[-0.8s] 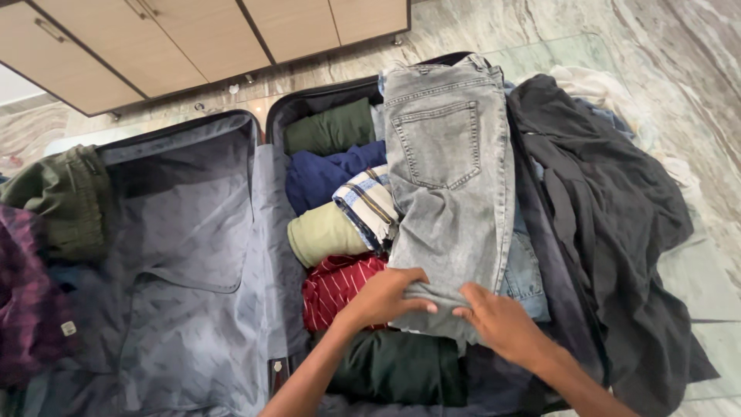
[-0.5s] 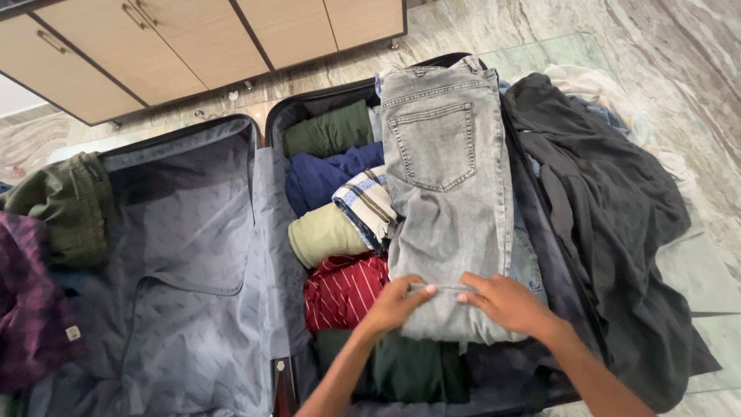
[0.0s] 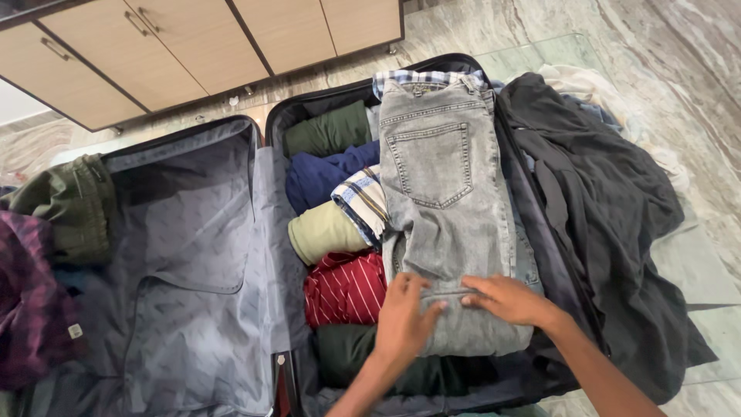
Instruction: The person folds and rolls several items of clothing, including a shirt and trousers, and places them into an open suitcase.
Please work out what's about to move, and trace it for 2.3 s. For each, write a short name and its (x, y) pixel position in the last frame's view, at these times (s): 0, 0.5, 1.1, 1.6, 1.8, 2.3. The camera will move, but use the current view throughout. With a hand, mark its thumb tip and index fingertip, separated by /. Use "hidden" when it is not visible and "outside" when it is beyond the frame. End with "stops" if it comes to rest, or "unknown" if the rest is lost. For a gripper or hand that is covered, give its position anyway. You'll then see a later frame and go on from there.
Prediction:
left hand: (446, 309)/(428, 291) (462, 359)/(456, 294) (439, 352)/(445, 300) (438, 317)/(436, 288) (451, 321)/(442, 285) (435, 282)/(419, 254)
right hand: (467, 302)/(467, 288) (458, 344)/(454, 290) (492, 326)/(458, 287) (469, 322)/(469, 293) (478, 311)/(479, 290) (473, 266)/(473, 252)

